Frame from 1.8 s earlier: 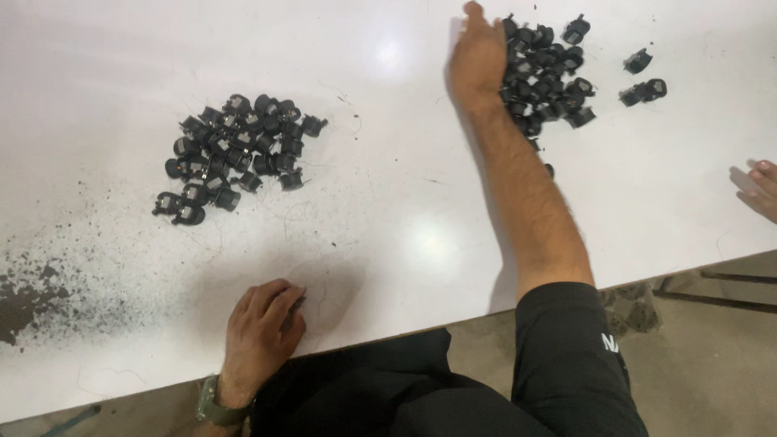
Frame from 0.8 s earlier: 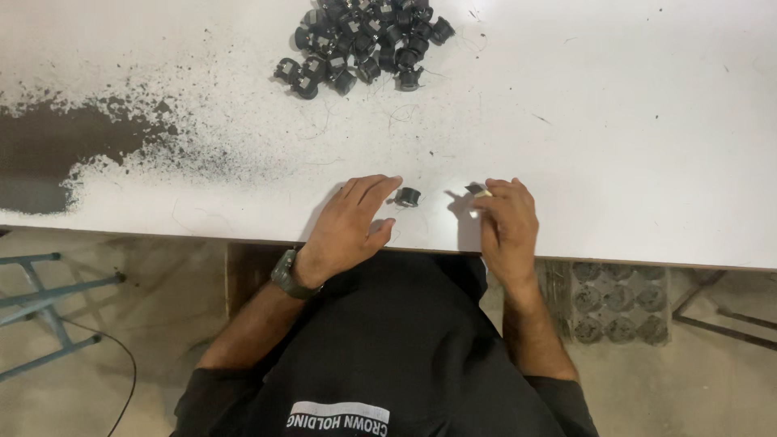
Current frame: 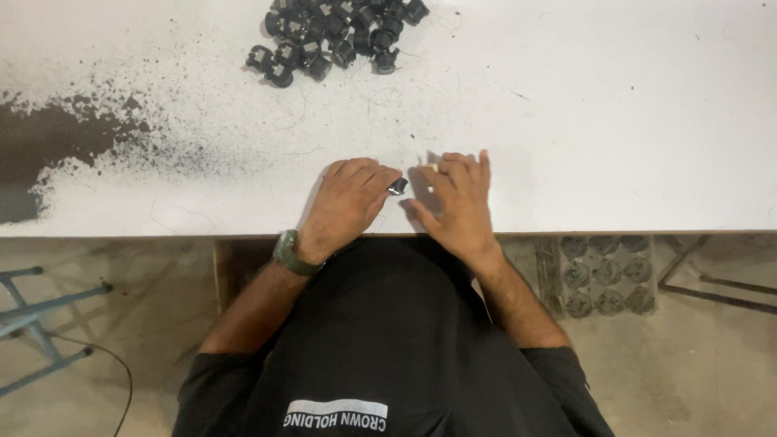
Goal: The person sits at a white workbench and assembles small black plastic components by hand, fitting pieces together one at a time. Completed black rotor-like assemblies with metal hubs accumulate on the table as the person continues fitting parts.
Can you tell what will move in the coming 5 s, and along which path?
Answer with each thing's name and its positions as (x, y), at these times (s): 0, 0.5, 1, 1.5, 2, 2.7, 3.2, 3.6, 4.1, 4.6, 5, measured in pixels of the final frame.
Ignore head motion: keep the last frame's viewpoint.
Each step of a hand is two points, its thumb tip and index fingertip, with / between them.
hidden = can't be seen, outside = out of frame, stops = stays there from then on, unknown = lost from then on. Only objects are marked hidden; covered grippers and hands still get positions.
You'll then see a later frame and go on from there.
small blade with taped handle: (433, 163) (422, 174) (417, 212) (412, 220) (413, 229) (415, 227) (414, 228) (417, 232) (417, 206) (418, 179) (410, 183)
left hand: (386, 195)/(398, 174) (359, 223)/(363, 208) (394, 208)/(391, 193) (390, 210)/(389, 204) (388, 210)/(387, 205) (394, 215)/(391, 211) (386, 209)/(387, 202) (388, 210)/(389, 203) (386, 207)/(380, 196) (379, 205)/(380, 198) (388, 209)/(387, 201)
right hand: (413, 201)/(420, 172) (399, 204)/(413, 183) (416, 213)/(421, 205) (405, 217)/(410, 209) (404, 221)/(407, 215) (407, 221)/(410, 214) (408, 221)/(410, 217) (409, 223)/(409, 220) (419, 210)/(415, 201) (398, 211)/(409, 190) (397, 219)/(401, 194)

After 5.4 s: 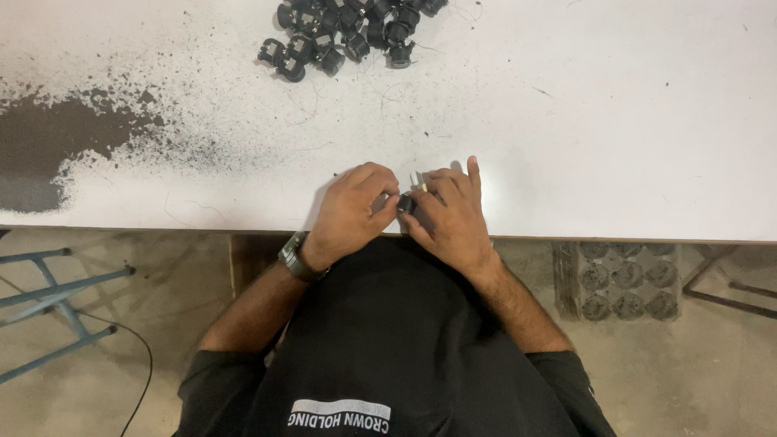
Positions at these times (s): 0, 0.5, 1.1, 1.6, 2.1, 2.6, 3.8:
small blade with taped handle: (421, 182) (425, 182) (430, 225) (465, 180) (483, 158) (406, 158) (444, 167)
small black plastic coil part: (406, 203) (407, 202) (414, 200) (455, 166) (657, 75) stops
small black plastic coil part: (399, 55) (399, 55) (399, 55) (399, 55) (412, 105) (396, 192) (410, 193)
left hand: (396, 198)/(393, 191) (385, 208)/(381, 203) (402, 212)/(397, 206) (417, 175)/(411, 156) (428, 108)/(416, 85) (381, 188)/(401, 172) (399, 220)/(392, 196)
right hand: (406, 218)/(413, 195) (408, 217)/(416, 196) (423, 221)/(425, 211) (465, 188)/(469, 173) (482, 167)/(481, 156) (402, 196)/(402, 168) (427, 198)/(433, 179)

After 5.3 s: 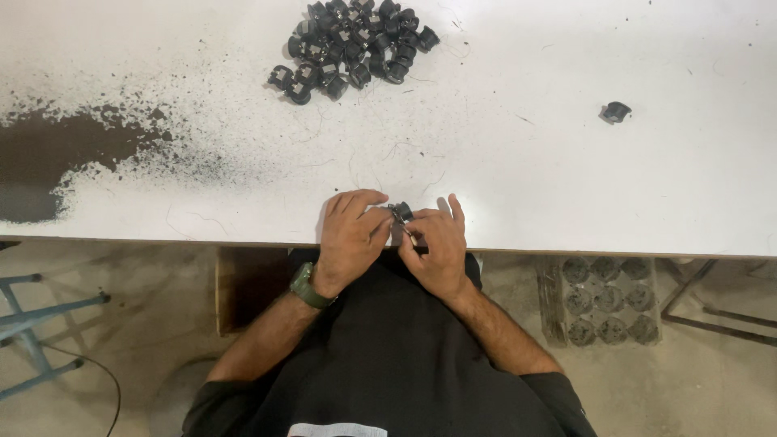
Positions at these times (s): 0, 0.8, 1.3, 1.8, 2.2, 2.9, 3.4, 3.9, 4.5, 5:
small blade with taped handle: (414, 238) (412, 238) (418, 194) (412, 202) (409, 202) (416, 248) (421, 250) (493, 181) (360, 250) (447, 204)
small black plastic coil part: (402, 212) (402, 209) (401, 212) (399, 218) (394, 222) (403, 225) (404, 225) (483, 156) (579, 79) (579, 79)
small black plastic coil part: hidden hidden hidden hidden hidden hidden hidden hidden (330, 94) (382, 144)
small black plastic coil part: hidden hidden hidden hidden hidden hidden hidden hidden (360, 107) (406, 156)
left hand: (388, 220)/(388, 215) (389, 218)/(389, 211) (383, 215)/(381, 206) (381, 226)/(379, 224) (380, 220)/(378, 216) (392, 230)/(389, 228) (393, 232)/(389, 230) (358, 103)/(337, 78) (371, 150)/(377, 115) (348, 191)/(335, 172)
right hand: (406, 234)/(410, 228) (407, 231)/(403, 226) (401, 226)/(406, 201) (395, 234)/(404, 212) (396, 235)/(401, 212) (408, 242)/(412, 235) (411, 242)/(413, 235) (479, 187)/(492, 173) (357, 250)/(360, 244) (447, 212)/(452, 204)

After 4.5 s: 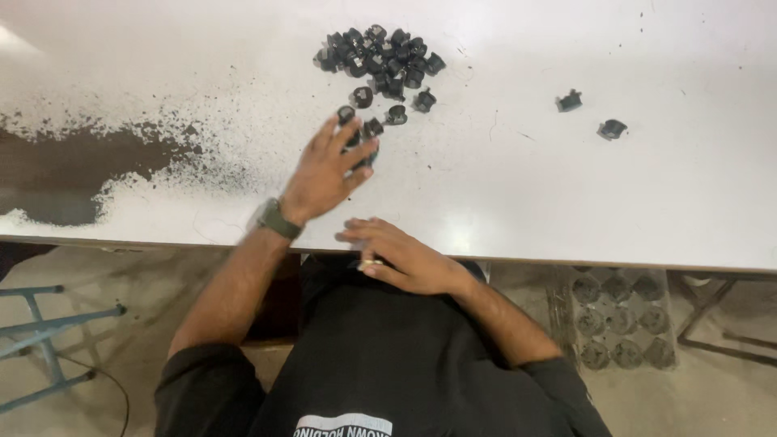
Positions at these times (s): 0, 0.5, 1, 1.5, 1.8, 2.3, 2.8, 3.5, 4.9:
small blade with taped handle: (370, 261) (454, 220) (419, 217) (423, 215) (422, 217) (448, 227) (425, 260) (421, 263) (420, 263)
small black plastic coil part: hidden (375, 199) (378, 223) (397, 231) (401, 231) (410, 232) stops
small black plastic coil part: (346, 115) (393, 159) stops
small black plastic coil part: (373, 127) (415, 173) stops
left hand: (382, 168)/(388, 135) (360, 205)/(348, 188) (383, 233)/(379, 208) (391, 245)/(397, 203) (406, 243)/(411, 226) (403, 263)/(395, 244) (399, 248)/(398, 242) (402, 248)/(400, 246) (401, 251)/(401, 249)
right hand: (368, 261)/(370, 255) (454, 227)/(459, 219) (409, 251)/(408, 227) (406, 247)/(412, 223) (405, 247)/(416, 226) (432, 246)/(435, 233) (419, 256)/(421, 247) (414, 259)/(416, 252) (413, 259)/(416, 252)

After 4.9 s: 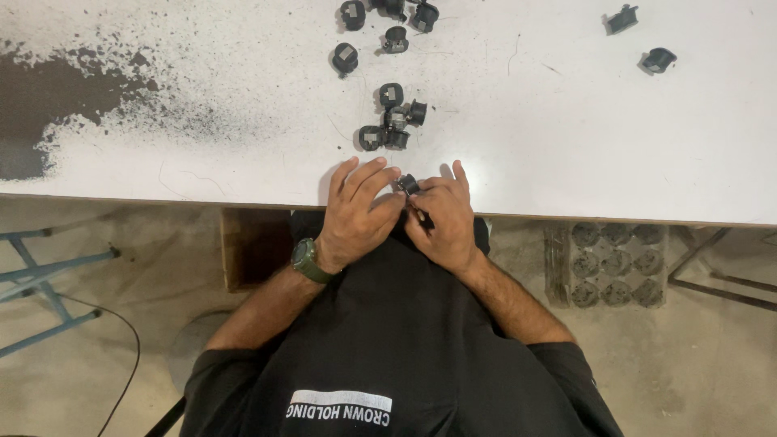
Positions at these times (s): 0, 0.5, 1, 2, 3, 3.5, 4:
small blade with taped handle: (419, 214) (423, 229) (424, 209) (424, 170) (429, 217) (431, 219) (475, 172)
small black plastic coil part: (408, 185) (404, 185) (407, 181) (404, 187) (416, 189) (417, 189) (476, 144)
left hand: (398, 201)/(398, 198) (392, 196)/(392, 192) (393, 194)/(395, 189) (382, 193)/(384, 190) (404, 198)/(397, 194) (404, 200)/(399, 195) (355, 144)/(368, 100)
right hand: (411, 208)/(414, 202) (411, 213)/(414, 212) (411, 202)/(409, 199) (405, 202)/(415, 181) (421, 212)/(424, 204) (422, 211)/(424, 205) (471, 179)/(472, 168)

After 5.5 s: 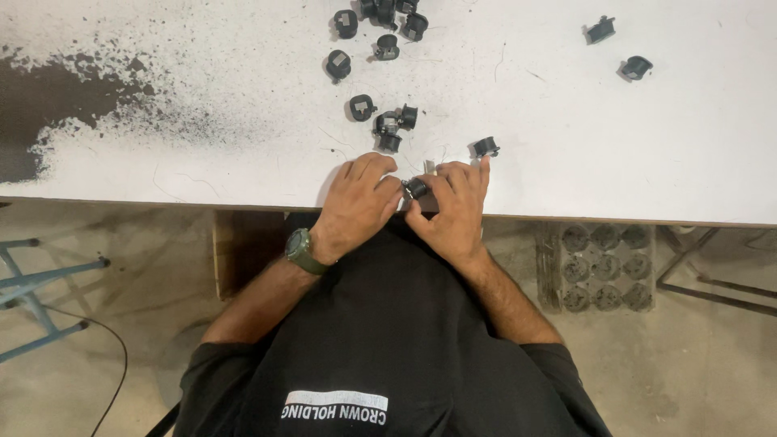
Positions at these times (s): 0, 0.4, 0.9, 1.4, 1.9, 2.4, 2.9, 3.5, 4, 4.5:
small blade with taped handle: (431, 169) (432, 167) (423, 214) (421, 216) (421, 225) (419, 215) (425, 163) (413, 176) (403, 184) (409, 178)
small black plastic coil part: (416, 188) (411, 186) (411, 187) (411, 187) (406, 186) (405, 184) (406, 182) (403, 197) (397, 209) (397, 202)
left hand: (400, 198)/(398, 185) (386, 207)/(383, 196) (397, 201)/(397, 191) (402, 203)/(399, 197) (393, 200)/(393, 194) (390, 198)/(390, 191) (379, 185)/(397, 169) (384, 204)/(390, 190) (355, 191)/(362, 180) (383, 202)/(386, 193)
right hand: (414, 200)/(423, 180) (414, 201)/(422, 179) (416, 209)/(421, 198) (413, 210)/(416, 202) (412, 212)/(415, 209) (412, 206)/(410, 203) (405, 198)/(414, 173) (401, 214)/(404, 190) (398, 223)/(398, 199) (399, 215)/(403, 192)

